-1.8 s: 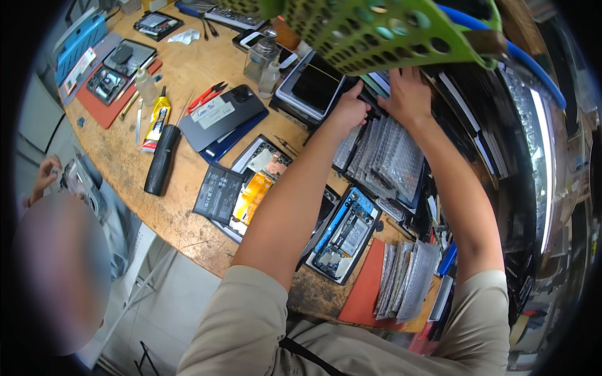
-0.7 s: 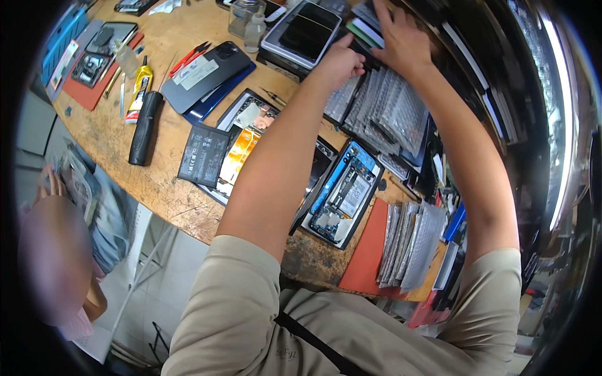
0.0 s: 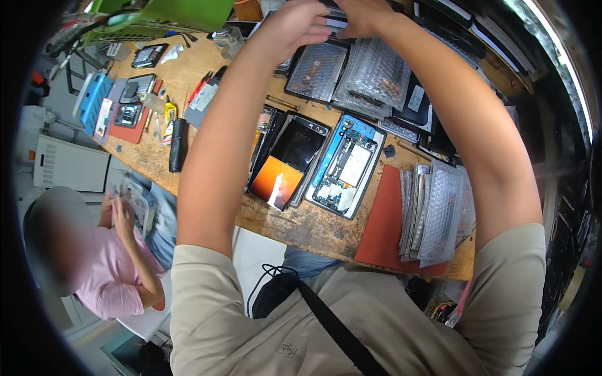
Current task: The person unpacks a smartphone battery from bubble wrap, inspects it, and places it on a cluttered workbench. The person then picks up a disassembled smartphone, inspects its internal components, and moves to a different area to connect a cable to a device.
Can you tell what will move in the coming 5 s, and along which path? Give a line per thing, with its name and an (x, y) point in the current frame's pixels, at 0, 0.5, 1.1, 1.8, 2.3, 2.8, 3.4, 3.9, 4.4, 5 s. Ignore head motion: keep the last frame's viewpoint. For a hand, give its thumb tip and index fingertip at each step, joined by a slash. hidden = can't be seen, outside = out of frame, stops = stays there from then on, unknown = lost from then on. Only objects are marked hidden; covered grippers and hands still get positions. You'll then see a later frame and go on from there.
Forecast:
stack of bubble-wrapped phone parts: (423, 214) (423, 214) (423, 214) (423, 214) (423, 214) (422, 210) (419, 212) (422, 213) (387, 208) (312, 48)
single bubble-wrapped phone part: (461, 205) (461, 205) (461, 205) (461, 205) (461, 205) (476, 205) (430, 216) (431, 217) (393, 210) (306, 43)
left hand: (319, 7)/(320, 6) (287, 87)/(296, 79) (342, 27)/(334, 26) (359, 43)/(341, 39) (399, 151)/(391, 123) (400, 229)/(389, 192) (402, 216)/(387, 188) (418, 222)/(404, 191) (359, 249)/(325, 193) (291, 56)/(296, 56)
right hand: (342, 30)/outside (488, 144)/(500, 117) (469, 250)/(470, 248) (461, 235)/(465, 233) (468, 232)/(476, 225) (481, 215)/(476, 212) (451, 223)/(455, 204) (436, 224)/(426, 204) (402, 230)/(395, 184) (293, 100)/(324, 74)

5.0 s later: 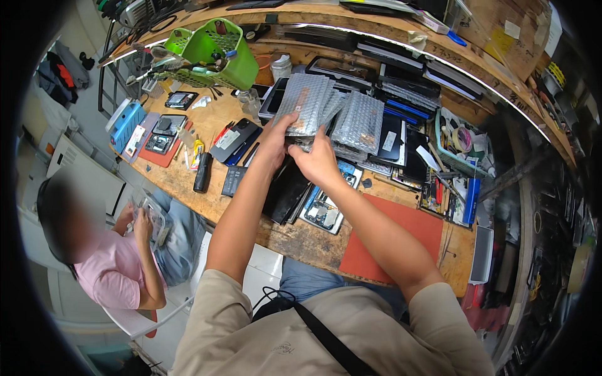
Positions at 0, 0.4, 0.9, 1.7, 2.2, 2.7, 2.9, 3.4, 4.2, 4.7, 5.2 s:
stack of bubble-wrapped phone parts: (307, 107) (320, 112) (324, 115) (312, 113) stops
single bubble-wrapped phone part: (303, 103) (321, 109) (325, 112) (313, 110) stops
dark green phone with label: (277, 98) (277, 98) (277, 98) (288, 93) (287, 92) (291, 90) (292, 89) (274, 84) (270, 85) (270, 82) (280, 91)
left hand: (293, 112)/(296, 113) (313, 118)/(300, 109) (306, 124)/(304, 125) (293, 110)/(283, 103) (291, 110)/(274, 105) (292, 105)/(281, 93) (293, 106)/(282, 93) (272, 75)/(275, 84) (256, 75)/(270, 82) (255, 73)/(268, 79) (287, 104)/(269, 91)
right hand: (294, 146)/(317, 127) (296, 170)/(317, 146) (366, 136)/(388, 128) (365, 262)/(367, 247) (358, 272)/(357, 262) stops

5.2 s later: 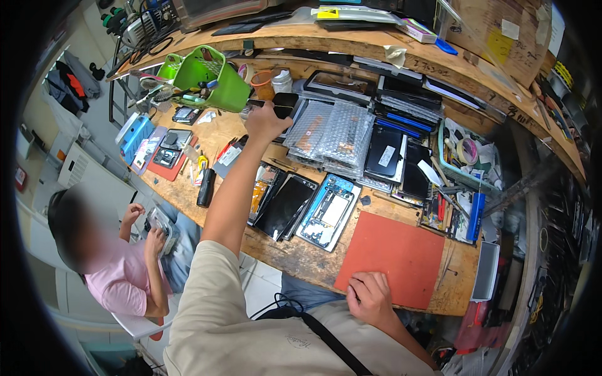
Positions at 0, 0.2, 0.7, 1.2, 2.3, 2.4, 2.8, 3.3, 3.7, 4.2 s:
dark green phone with label: (280, 107) (285, 110) (287, 108) (290, 107) (288, 104) (286, 99) (283, 96) (289, 107) (290, 105) (289, 95)
left hand: (288, 120)/(270, 107) (289, 123)/(273, 112) (294, 114)/(283, 103) (297, 113)/(280, 102) (296, 119)/(276, 107) (295, 114)/(276, 103) (290, 112)/(276, 96) (298, 125)/(278, 107) stops

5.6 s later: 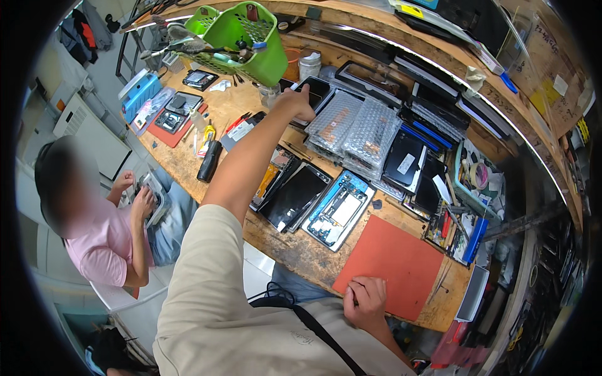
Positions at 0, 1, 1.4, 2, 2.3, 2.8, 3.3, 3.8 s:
black phone battery: hidden hidden (246, 179) (246, 179) (246, 179) (247, 178) (240, 165) (262, 179)
gray phone with white label: (239, 133) (239, 133) (239, 133) (250, 131) (245, 121) (245, 128) stops
left hand: (302, 116)/(302, 84) (319, 104)/(298, 81) (221, 160)/(215, 149) (237, 151)/(234, 142) (247, 132)/(242, 119) (252, 179)/(247, 166) (242, 168)/(242, 160) (281, 202)/(275, 184)

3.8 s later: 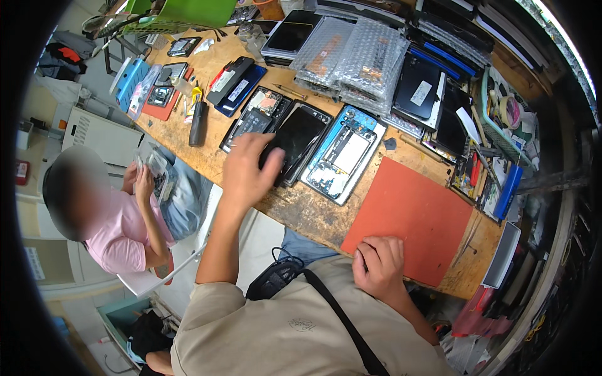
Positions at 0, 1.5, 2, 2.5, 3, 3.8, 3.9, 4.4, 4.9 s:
opened phone with orange flex cable: (452, 120) (452, 120) (452, 120) (452, 120) (455, 112) (452, 153) (450, 154) stops
left hand: (276, 152)/(267, 134) (341, 157)/(336, 136) (339, 157)/(335, 138) (341, 159)/(338, 140) (342, 159)/(338, 140) (445, 156)/(445, 143) (440, 160)/(440, 145) (444, 155)/(445, 139) (442, 152)/(444, 137)
right hand: (362, 254)/(362, 246) (469, 138)/(471, 134) (506, 129)/(520, 117) (439, 140)/(457, 129) (440, 131)/(462, 108) (460, 171)/(456, 156) (458, 179)/(451, 161) (458, 175)/(452, 157) (456, 175)/(453, 153)

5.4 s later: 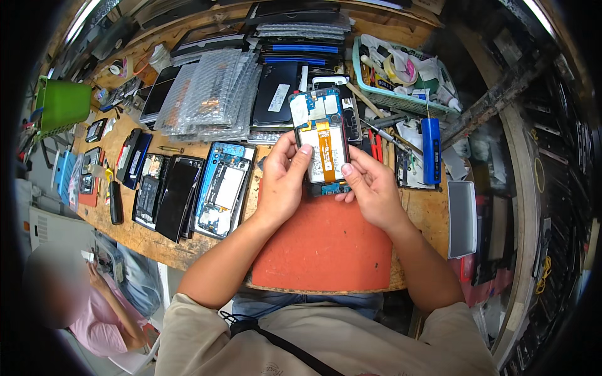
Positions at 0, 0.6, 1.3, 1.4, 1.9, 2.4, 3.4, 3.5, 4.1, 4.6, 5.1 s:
opened phone with orange flex cable: (321, 142) (310, 156) (336, 137) (336, 136) (335, 139) (301, 157) (312, 169) (321, 174) (331, 175) (297, 156) (327, 174)
left hand: (309, 146)/(312, 135) (294, 136)/(299, 134) (320, 151)/(327, 138) (319, 150)/(327, 140) (316, 146)/(326, 141) (262, 130)/(324, 125) (268, 136)/(319, 128) (277, 140)/(322, 132) (300, 150)/(337, 156) (259, 131)/(323, 129) (293, 149)/(337, 153)
right hand: (345, 165)/(340, 145) (333, 180)/(327, 161) (380, 155)/(334, 150) (379, 153)/(334, 150) (379, 149)/(331, 148) (338, 180)/(343, 152) (331, 204)/(337, 186) (338, 204)/(344, 192) (347, 193)/(352, 182) (325, 210)/(325, 199) (357, 164)/(362, 156)

